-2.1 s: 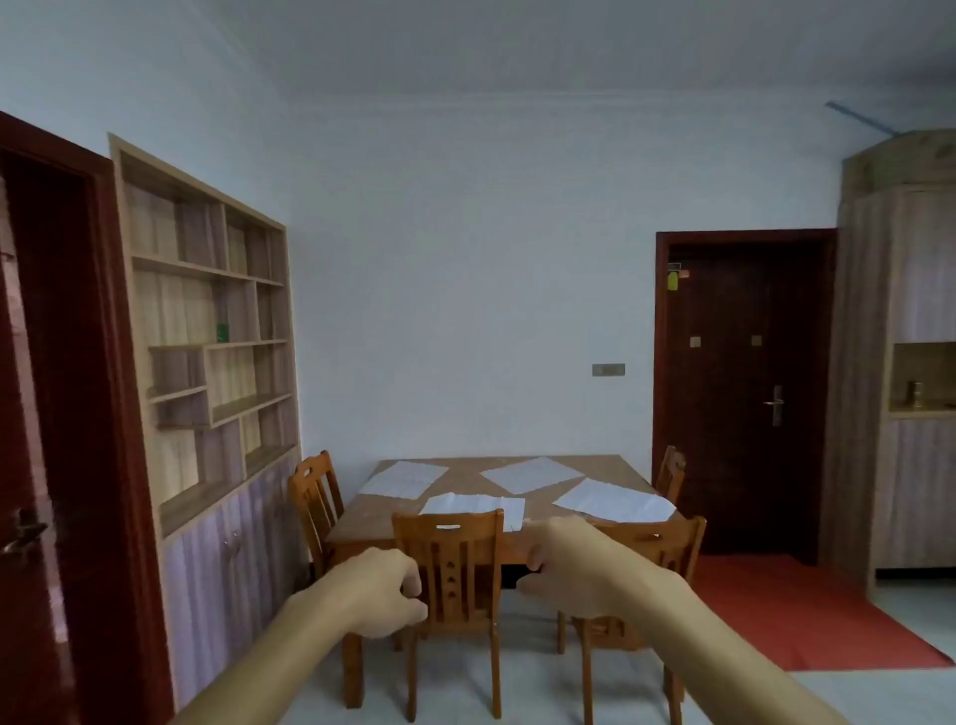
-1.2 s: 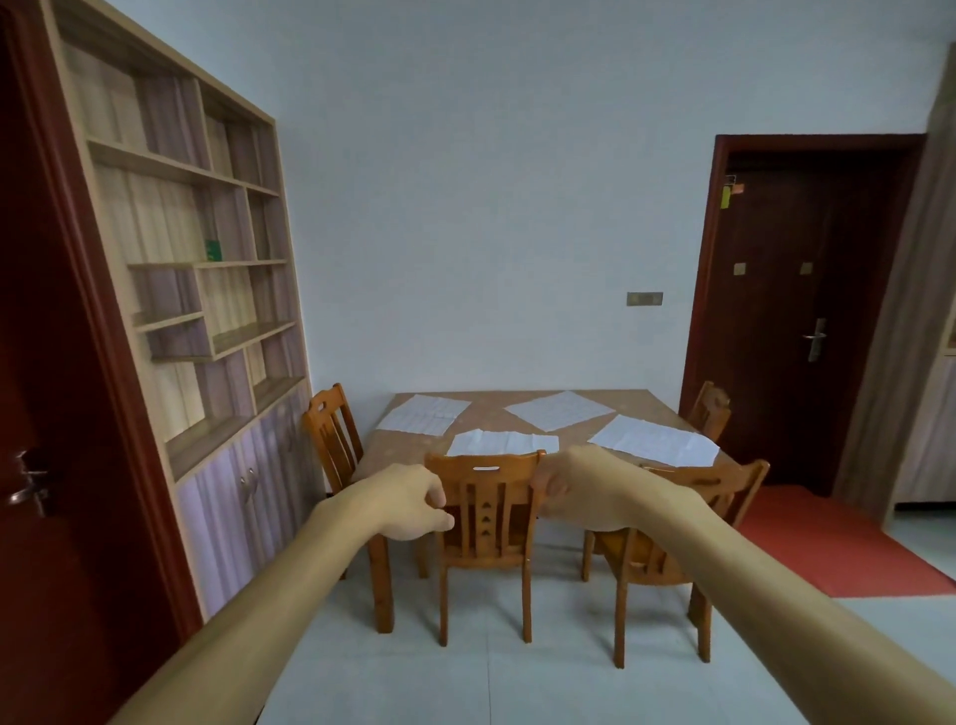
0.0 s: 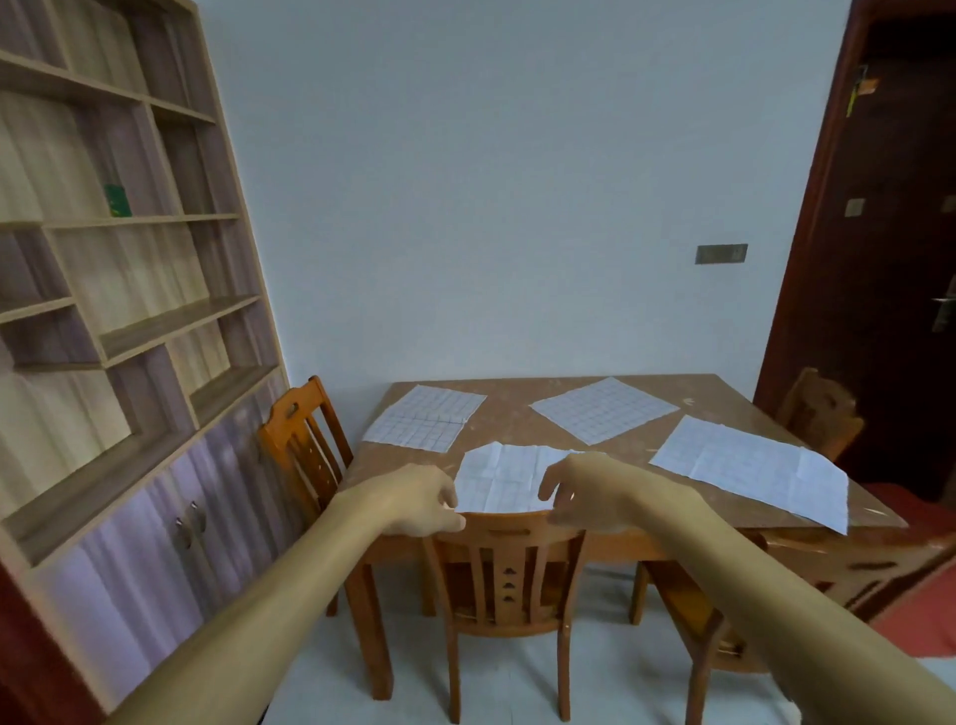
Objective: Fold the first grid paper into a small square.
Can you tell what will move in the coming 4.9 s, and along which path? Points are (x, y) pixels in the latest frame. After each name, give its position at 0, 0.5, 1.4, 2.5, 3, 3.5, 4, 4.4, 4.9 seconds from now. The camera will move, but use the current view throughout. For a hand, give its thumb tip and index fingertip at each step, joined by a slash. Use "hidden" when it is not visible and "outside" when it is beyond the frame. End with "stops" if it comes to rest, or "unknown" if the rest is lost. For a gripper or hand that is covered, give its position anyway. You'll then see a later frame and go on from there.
white grid-patterned cloth: (512, 478) (512, 478) (512, 478) (532, 486) (519, 456) (500, 452) (476, 472) (475, 475) (473, 482)
left hand: (467, 517)/(459, 502) (430, 432)/(430, 429) (470, 440)/(468, 445) (504, 500)/(506, 477) (541, 479)/(541, 465) (491, 460)/(496, 460) (441, 478)/(426, 491) (438, 468)/(425, 462) (447, 497)/(417, 508)
right hand: (545, 517)/(538, 496) (489, 427)/(486, 421) (507, 436)/(505, 435) (598, 510)/(627, 518) (558, 462)/(577, 447) (526, 436)/(545, 423) (504, 472)/(499, 463) (493, 487)/(494, 476) (523, 460)/(531, 454)

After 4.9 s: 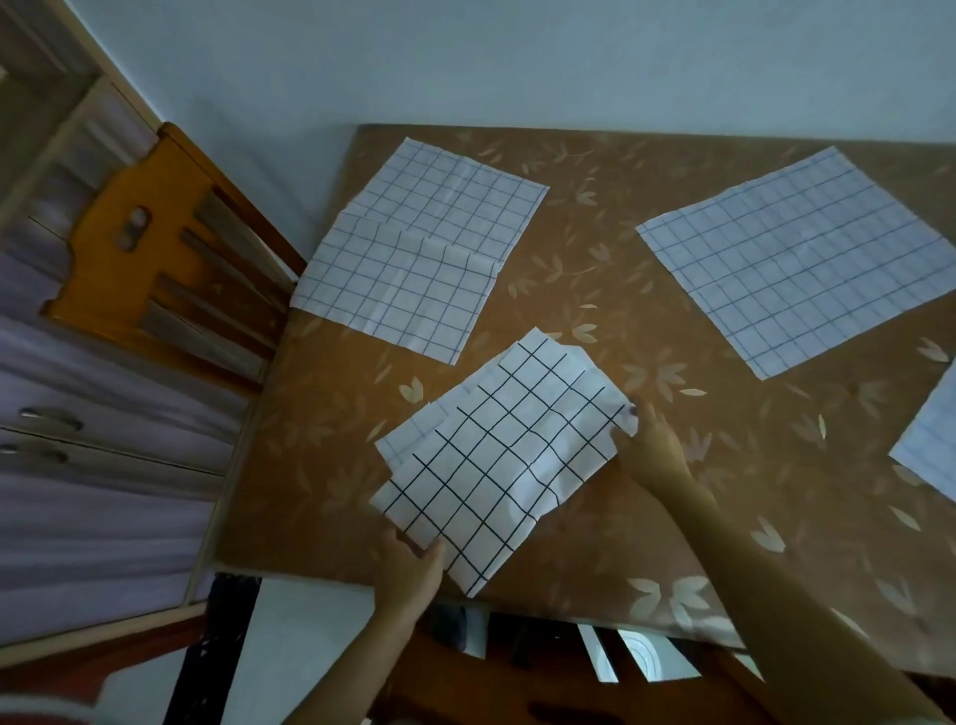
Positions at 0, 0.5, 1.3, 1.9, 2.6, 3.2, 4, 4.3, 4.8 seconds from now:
white grid-patterned cloth: (505, 453) (504, 461) (576, 475) (580, 469) (582, 465) (627, 403) (571, 481) (571, 478) (619, 484)
left hand: (447, 538)/(391, 522) (450, 561)/(414, 537) (477, 538)/(467, 554) (469, 532)/(463, 541) (462, 499)/(457, 495) (455, 346)/(453, 341) (442, 519)/(453, 517) (441, 521)/(454, 520) (535, 496)/(546, 491)
right hand: (615, 430)/(632, 404) (637, 451)/(650, 451) (726, 500)/(725, 511) (733, 522)/(730, 519) (721, 539)/(725, 522) (802, 424)/(812, 406) (705, 552)/(691, 542) (707, 548)/(699, 539) (550, 546)/(552, 499)

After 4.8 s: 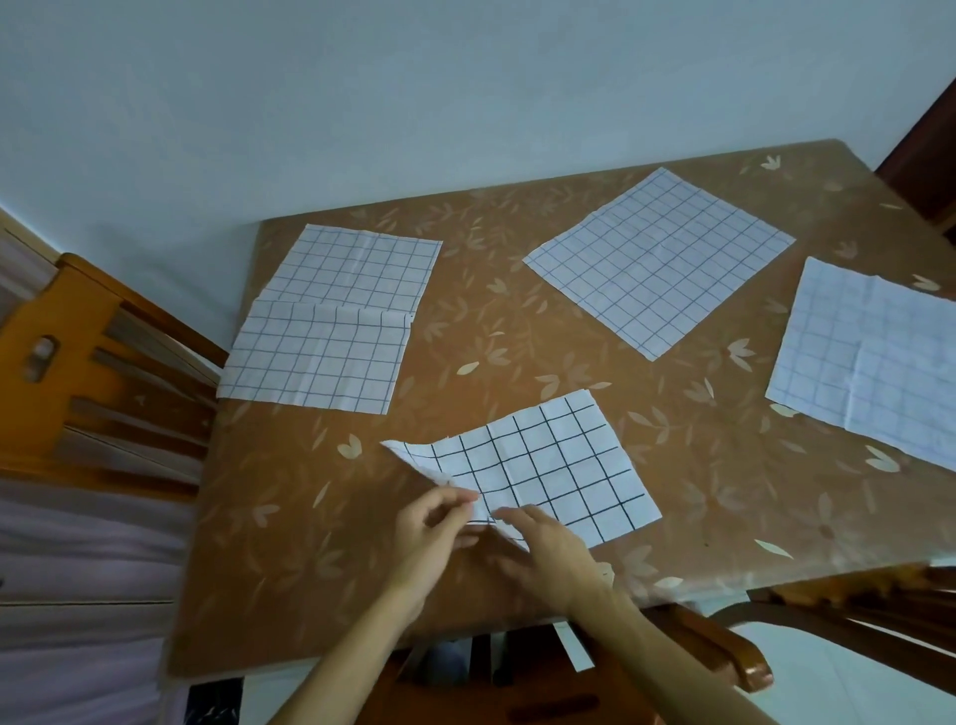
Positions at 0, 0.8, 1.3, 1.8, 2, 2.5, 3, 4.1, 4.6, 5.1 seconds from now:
white grid-patterned cloth: (538, 475) (578, 492) (554, 500) (557, 497) (553, 502) (553, 506) (561, 509) (557, 508) stops
left hand: (468, 508)/(477, 500) (487, 534)/(481, 512) (468, 522)/(466, 517) (475, 504)/(474, 523) (476, 499)/(479, 502) (475, 523)/(473, 486) (485, 538)/(474, 511) (539, 561)/(549, 513) (526, 560)/(519, 508) (558, 571)/(550, 512)
right hand: (496, 553)/(491, 509) (619, 565)/(599, 545) (617, 523)/(622, 544) (609, 506)/(601, 511) (616, 500)/(610, 484) (622, 516)/(636, 493) (636, 510)/(651, 501) (582, 533)/(576, 483) (636, 526)/(659, 519) (611, 550)/(623, 566)

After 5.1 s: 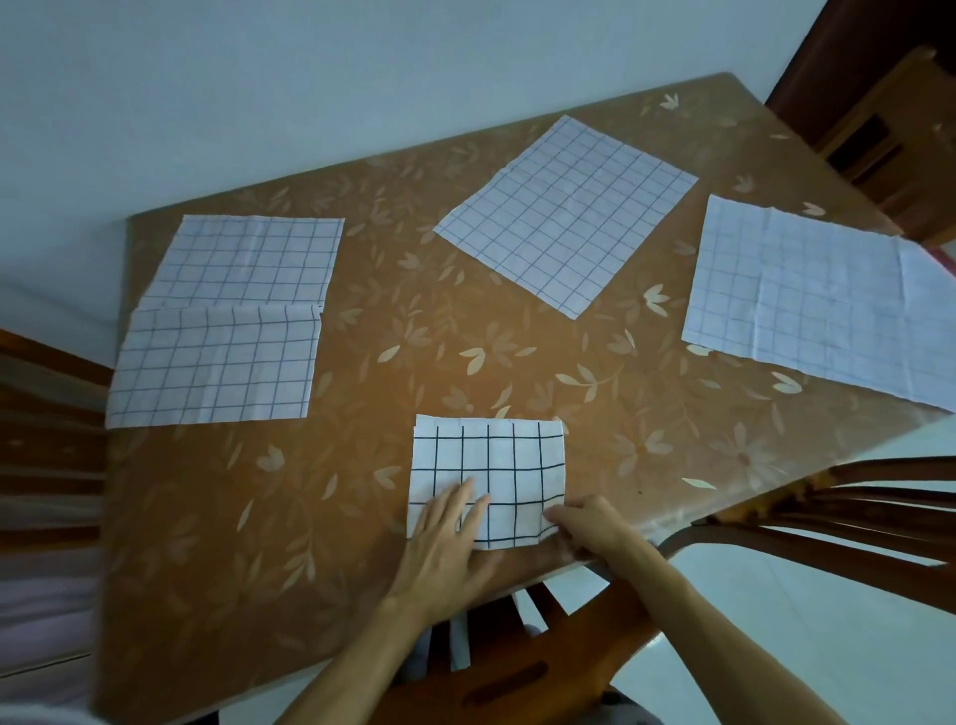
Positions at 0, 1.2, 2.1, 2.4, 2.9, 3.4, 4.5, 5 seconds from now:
white grid-patterned cloth: (488, 481) (425, 499) (415, 495) (419, 496) (413, 513) (390, 527) (377, 518) (377, 513)
left hand: (499, 548)/(486, 490) (398, 553)/(362, 522) (411, 566)/(406, 515) (394, 540)/(393, 516) (383, 539)/(377, 552) (374, 559)/(373, 557) (357, 544)/(360, 553) (374, 541)/(369, 519)
right hand: (550, 517)/(561, 531) (467, 558)/(461, 532) (473, 504)/(471, 458) (463, 576)/(438, 531) (457, 565)/(437, 532) (455, 559)/(431, 527) (428, 505)/(436, 511) (429, 502)/(442, 508)

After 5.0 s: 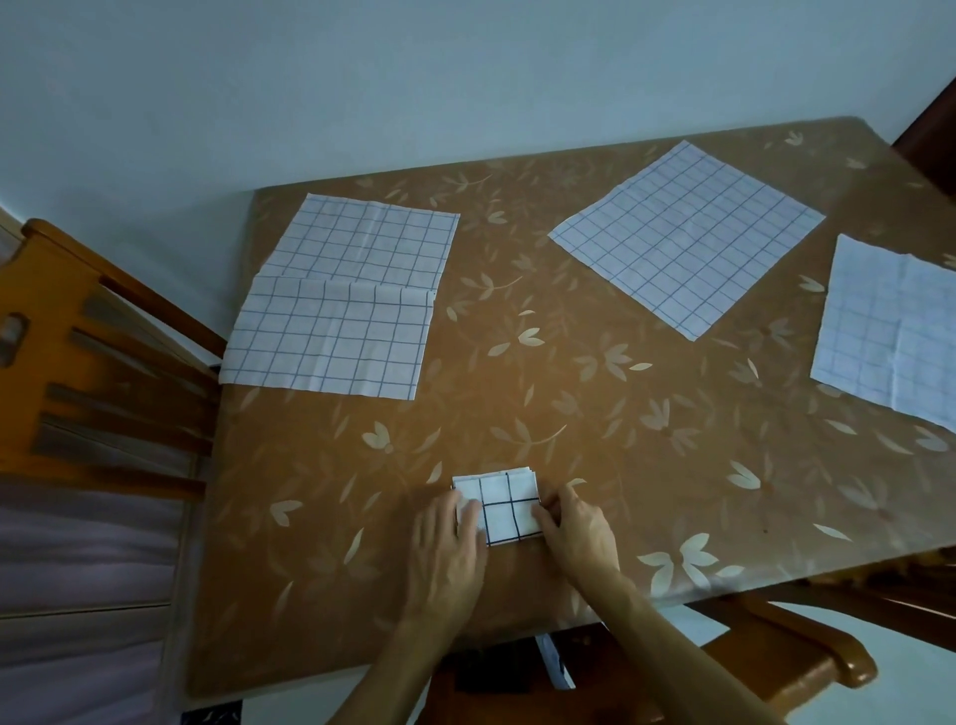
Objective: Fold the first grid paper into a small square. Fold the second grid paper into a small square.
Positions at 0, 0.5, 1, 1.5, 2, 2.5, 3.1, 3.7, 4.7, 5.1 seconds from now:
white grid-patterned cloth: (499, 505) (496, 501) (489, 508) (502, 506) (506, 505) (531, 497) stops
left hand: (483, 535)/(478, 511) (505, 559)/(494, 511) (500, 549)/(489, 510) (483, 525)/(469, 480) (484, 525)/(470, 481) (514, 550)/(519, 497) (496, 522)/(487, 476) (292, 614)/(300, 613) (154, 511)/(173, 506) (208, 432)/(219, 435)
right hand: (539, 503)/(551, 512) (498, 534)/(498, 489) (512, 524)/(517, 478) (498, 544)/(501, 502) (533, 520)/(546, 519) (572, 515)/(580, 477) (572, 516)/(544, 482) (424, 573)/(408, 564) (287, 469)/(285, 461) (344, 406)/(352, 399)

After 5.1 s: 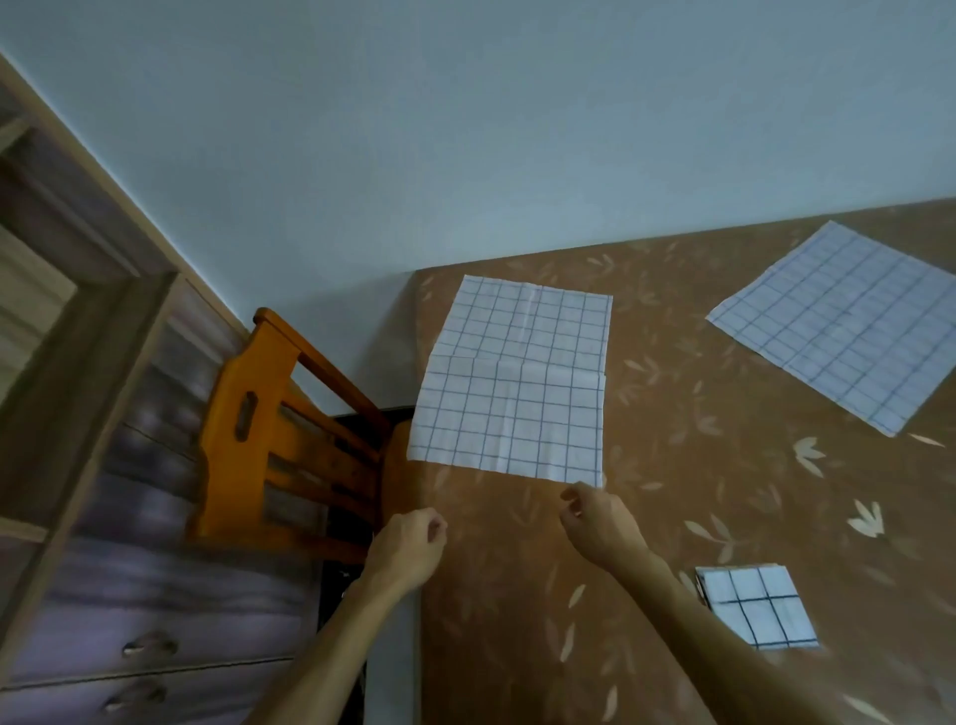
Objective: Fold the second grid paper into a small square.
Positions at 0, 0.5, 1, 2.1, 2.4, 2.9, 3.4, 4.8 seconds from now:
white grid-patterned cloth: (515, 377) (513, 375) (511, 378) (513, 513) (517, 529) (529, 503) (532, 494) (526, 491)
left hand: (442, 522)/(446, 524) (415, 445)/(410, 433) (410, 445)/(406, 446) (366, 622)/(368, 614) (369, 607)/(377, 603) (426, 453)/(428, 458) (470, 448)/(464, 424) (503, 523)/(506, 490)
right hand: (568, 503)/(564, 493) (586, 475)/(604, 465) (575, 469)/(577, 484) (636, 659)/(626, 633) (646, 635)/(639, 632) (623, 481)/(632, 494) (615, 453)/(624, 465) (625, 521)/(638, 499)

